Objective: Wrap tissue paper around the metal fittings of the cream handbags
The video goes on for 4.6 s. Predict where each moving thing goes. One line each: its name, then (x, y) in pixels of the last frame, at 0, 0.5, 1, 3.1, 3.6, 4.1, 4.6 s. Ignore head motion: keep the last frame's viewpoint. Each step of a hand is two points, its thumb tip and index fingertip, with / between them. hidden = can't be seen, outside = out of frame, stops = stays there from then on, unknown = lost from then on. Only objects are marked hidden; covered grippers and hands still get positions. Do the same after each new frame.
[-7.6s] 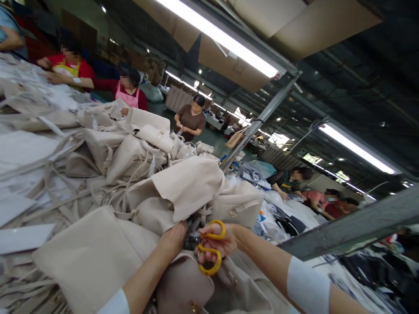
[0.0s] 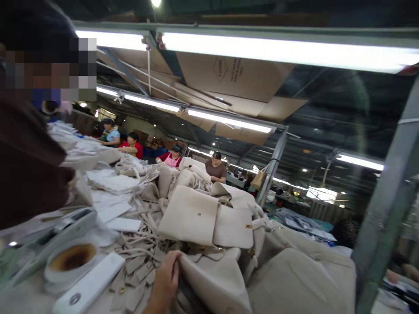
cream handbag with gold clasp: (200, 220) (200, 220) (198, 220) (225, 304) outside outside outside
left hand: (179, 260)/(184, 255) (171, 259)/(172, 251) (171, 254)/(172, 246) unknown

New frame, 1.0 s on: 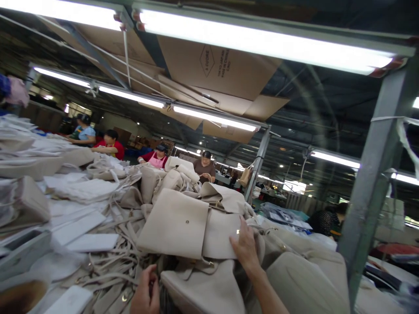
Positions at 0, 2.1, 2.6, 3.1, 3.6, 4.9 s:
cream handbag with gold clasp: (187, 227) outside outside outside outside (226, 299)
right hand: (237, 236)/(241, 217) outside outside outside outside (333, 308)/(306, 311)

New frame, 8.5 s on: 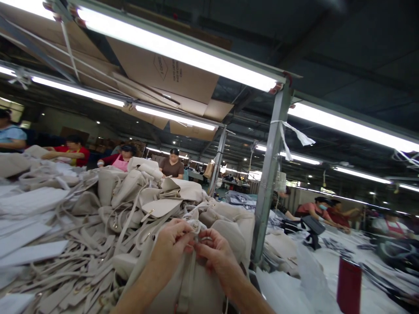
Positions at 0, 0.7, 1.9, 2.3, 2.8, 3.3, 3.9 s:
cream handbag with gold clasp: (183, 281) (188, 295) (183, 297) (183, 299) (183, 299) (178, 282) (174, 303)
left hand: (193, 235)/(197, 240) (197, 248)/(191, 244) unknown
right hand: (194, 245)/(199, 239) (194, 261)/(193, 232) (192, 265)/(193, 247) (190, 258)/(194, 247) (194, 265)/(202, 264) (181, 286)/(183, 293) outside

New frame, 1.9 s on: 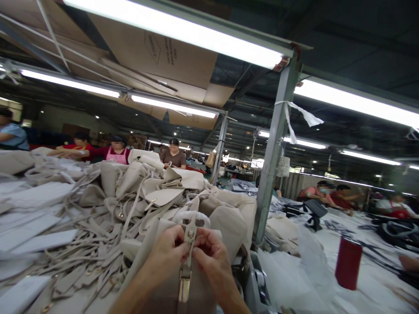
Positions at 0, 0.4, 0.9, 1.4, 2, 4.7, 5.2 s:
cream handbag with gold clasp: (183, 277) (183, 280) (184, 280) (178, 264) (175, 283) (162, 263) (163, 266)
right hand: (191, 249)/(193, 232) (189, 243)/(194, 232) (194, 249)/(202, 248) (182, 267)/(184, 274) (182, 305)/(176, 309) unknown

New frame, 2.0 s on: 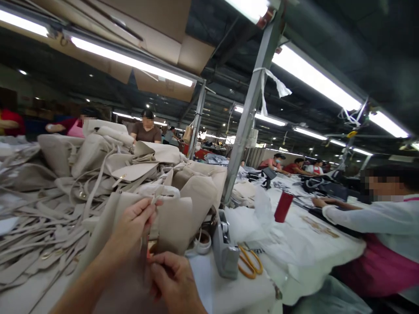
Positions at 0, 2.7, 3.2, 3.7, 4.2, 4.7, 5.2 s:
cream handbag with gold clasp: (144, 249) (125, 235) (127, 238) (132, 238) (131, 234) (132, 241) (130, 245)
white tissue paper sheet: hidden hidden hidden (163, 227) (153, 219) (149, 222) (142, 230)
left hand: (160, 204)/(160, 208) (141, 201)/(143, 205) (152, 212)/(141, 224) (150, 212)/(142, 220) (147, 210)/(139, 220) (143, 211)/(142, 201) (138, 217)/(138, 218)

